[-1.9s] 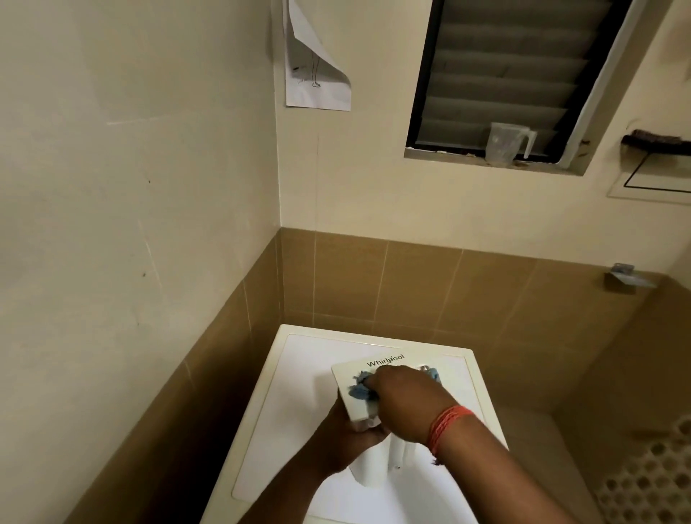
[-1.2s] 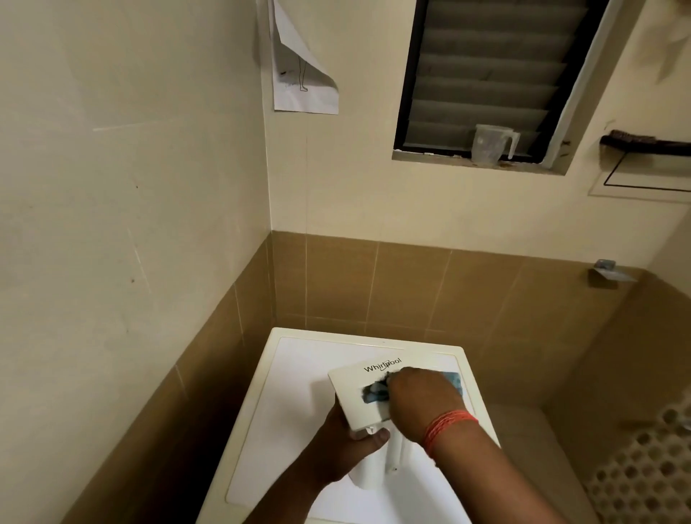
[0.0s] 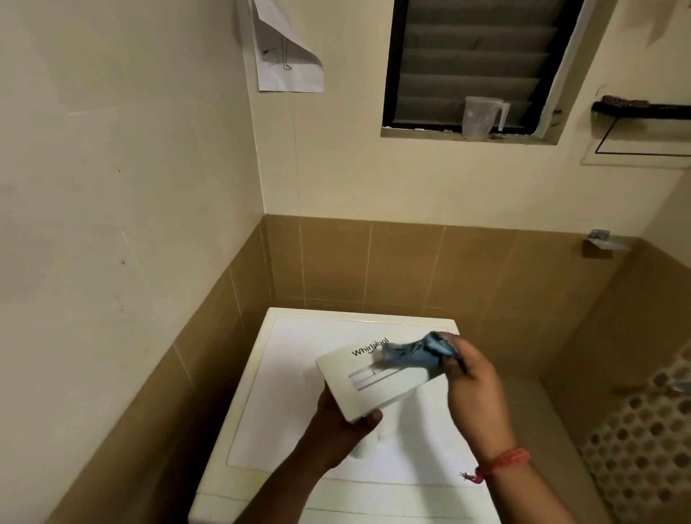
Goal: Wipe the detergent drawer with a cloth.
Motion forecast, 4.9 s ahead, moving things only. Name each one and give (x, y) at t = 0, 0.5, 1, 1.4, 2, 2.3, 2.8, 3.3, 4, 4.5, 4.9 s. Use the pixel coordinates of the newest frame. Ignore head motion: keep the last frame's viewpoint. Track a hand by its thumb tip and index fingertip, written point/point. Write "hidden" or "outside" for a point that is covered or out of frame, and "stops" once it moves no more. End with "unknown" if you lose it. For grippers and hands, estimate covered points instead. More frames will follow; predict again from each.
white plastic detergent drawer: (376, 394) (382, 409) (381, 433) (371, 433) (375, 431) (380, 447) (393, 461) (390, 464) (388, 462) (393, 462) (383, 463)
blue cloth: (423, 353) (474, 418) (487, 454) (433, 446) (358, 422) (323, 411) (336, 427) (337, 473) (337, 463) (340, 417) (343, 491)
left hand: (382, 414)/(360, 373) (358, 396)/(334, 407) (357, 422)/(371, 433) (293, 489)/(292, 492) (315, 367)/(321, 366) (307, 364)/(315, 372) (331, 380)/(333, 374) (326, 386)/(339, 384) (322, 385)/(335, 386) (326, 384)/(336, 386) (325, 376)/(336, 391)
right hand: (443, 358)/(424, 340) (545, 428)/(542, 394) (495, 443)/(485, 428) (444, 433)/(432, 414) (315, 389)/(309, 373) (337, 433)/(315, 391) (345, 450)/(329, 416) (366, 500)/(331, 474) (354, 487)/(329, 459) (351, 443)/(333, 417) (366, 512)/(352, 485)

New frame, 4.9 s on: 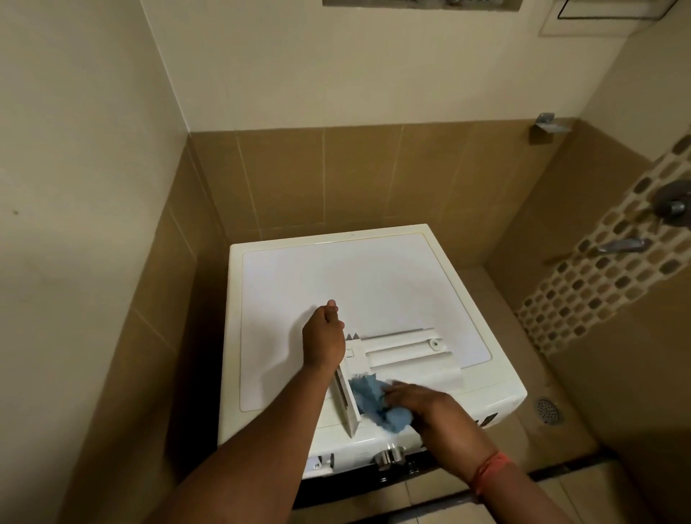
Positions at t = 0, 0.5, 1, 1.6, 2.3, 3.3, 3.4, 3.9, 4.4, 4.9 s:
blue cloth: (377, 402) (404, 373) (461, 338) (412, 357) (417, 355) (419, 355) (397, 361) (415, 351) (433, 349) (386, 366)
left hand: (327, 303)/(340, 314) (371, 320)/(350, 308) (381, 322)/(355, 311) (377, 306)/(356, 305) (374, 308)/(351, 305) (384, 308)/(351, 294) stops
right hand: (403, 413)/(384, 395) (426, 420)/(394, 376) (471, 327)/(456, 317) (436, 389)/(405, 356) (408, 382)/(401, 347) (438, 382)/(420, 353) (417, 385)/(394, 357) (436, 382)/(416, 350) (454, 378)/(437, 344) (396, 385)/(384, 352)

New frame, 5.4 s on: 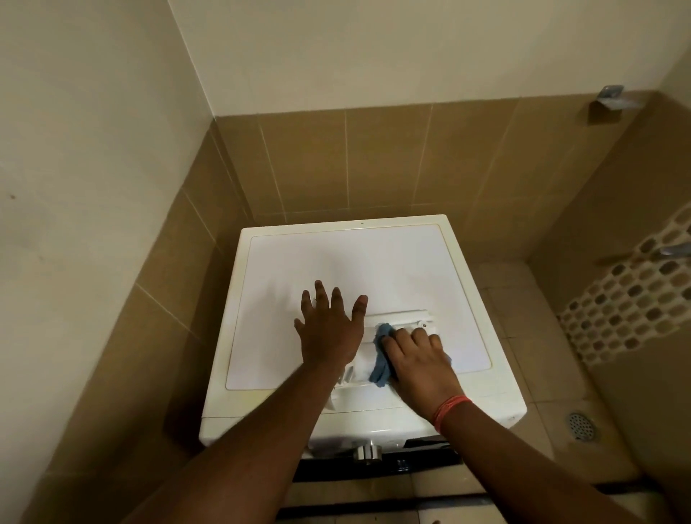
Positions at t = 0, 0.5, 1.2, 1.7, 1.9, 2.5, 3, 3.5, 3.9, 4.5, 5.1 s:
white plastic detergent drawer: (373, 352) (375, 350) (382, 347) (377, 349) (374, 351) (377, 351) (376, 344) (381, 339) (382, 344) (395, 342) (400, 348)
blue cloth: (384, 354) (397, 354) (432, 340) (406, 330) (393, 335) (408, 327) (410, 323) (401, 310) (372, 314) (393, 311) (410, 316)
left hand: (362, 299)/(333, 286) (362, 300)/(334, 287) (364, 299)/(336, 286) (362, 298)/(336, 286) (361, 298)/(334, 285) (362, 295)/(335, 278) (368, 291)/(339, 275) (353, 286)/(336, 277) (353, 287)/(335, 275) (375, 294)/(345, 270) (375, 296)/(347, 270)
right hand: (396, 376)/(388, 345) (401, 382)/(403, 339) (435, 337)/(428, 319) (413, 345)/(394, 322) (403, 345)/(387, 329) (387, 339)/(375, 312) (390, 334)/(380, 309) (408, 307)/(404, 312) (376, 311)/(369, 319) (394, 315)/(391, 315) (416, 320)/(408, 320)

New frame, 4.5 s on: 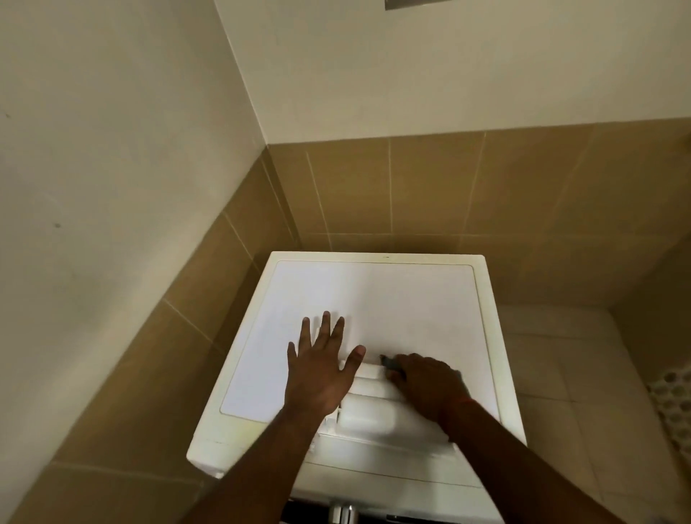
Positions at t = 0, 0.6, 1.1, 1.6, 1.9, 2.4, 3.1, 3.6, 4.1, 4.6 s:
white plastic detergent drawer: (378, 404) (384, 412) (384, 413) (370, 420) (372, 418) (376, 421) (374, 420) (373, 419) (379, 412) (375, 417)
blue cloth: (392, 364) (410, 373) (415, 385) (411, 401) (405, 406) (407, 402) (403, 399) (373, 365) (414, 374) (379, 368)
right hand: (389, 370)/(392, 367) (414, 379)/(408, 376) (363, 375)/(355, 358) (403, 425)/(409, 424) (369, 416)/(354, 381) (367, 412)/(349, 377) (394, 416)/(370, 395) (368, 366)/(372, 372) (423, 375)/(410, 379) (379, 371)/(375, 376)

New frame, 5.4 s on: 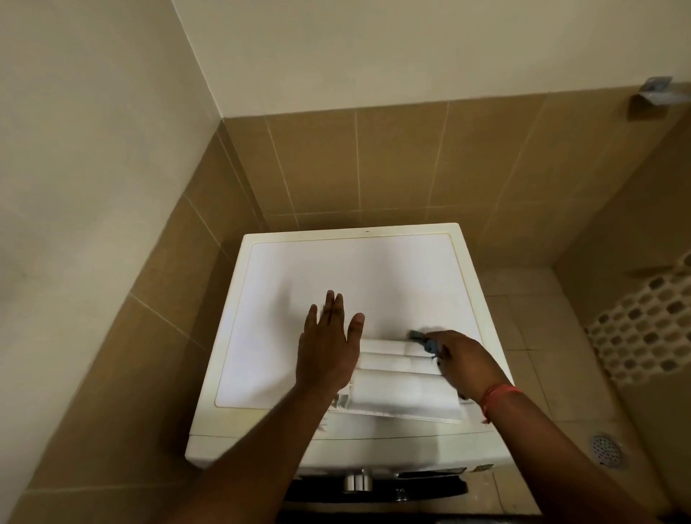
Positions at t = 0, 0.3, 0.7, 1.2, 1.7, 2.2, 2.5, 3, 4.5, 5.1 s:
white plastic detergent drawer: (392, 378) (385, 381) (380, 382) (378, 379) (393, 386) (385, 383) (381, 378) (382, 368) (386, 365) (369, 328)
blue cloth: (429, 344) (414, 335) (419, 353) (377, 344) (376, 371) (332, 415) (376, 435) (353, 420) (448, 336) (453, 319)
left hand: (357, 316)/(337, 293) (359, 317)/(338, 292) (355, 315)/(335, 292) (345, 309)/(338, 290) (333, 307)/(327, 286) (341, 309)/(331, 290) (344, 311)/(331, 291) (340, 308)/(328, 291) (328, 300)/(317, 296) (293, 311)/(298, 317)
right hand: (444, 358)/(423, 351) (358, 333)/(356, 335) (386, 368)/(377, 355) (399, 346)/(379, 336) (351, 395)/(324, 377) (324, 441)/(317, 408) (397, 436)/(388, 426) (369, 408)/(365, 407) (453, 329)/(440, 320) (462, 326)/(450, 315)

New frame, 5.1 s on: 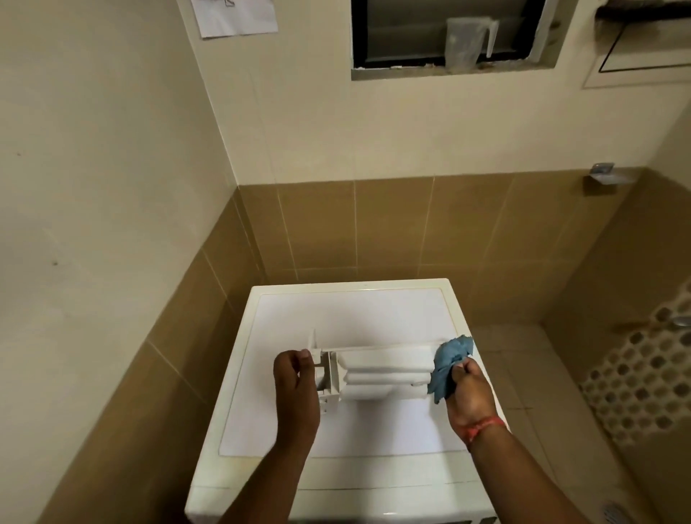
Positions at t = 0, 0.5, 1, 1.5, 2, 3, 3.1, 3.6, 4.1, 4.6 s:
white plastic detergent drawer: (373, 372) (369, 376) (364, 375) (367, 373) (373, 353) (383, 372) (374, 371) stops
blue cloth: (448, 364) (355, 348) (394, 348) (422, 346) (437, 361) (340, 368) (332, 352) (349, 401) (431, 388) (368, 375)
left hand: (305, 353)/(309, 360) (327, 329)/(311, 318) (324, 334)/(314, 326) (327, 329)/(313, 327) (321, 338)/(320, 336) (315, 344)/(319, 341) (316, 346)/(313, 339) (326, 345)/(316, 338) (333, 345)/(323, 344) (336, 345)/(323, 342)
right hand: (456, 371)/(446, 360) (363, 368)/(345, 347) (405, 382)/(387, 359) (445, 378)/(423, 354) (448, 371)/(438, 355) (337, 351)/(334, 357) (320, 359)/(319, 358) (370, 415)/(333, 415) (450, 364)/(427, 356) (385, 390)/(365, 384)

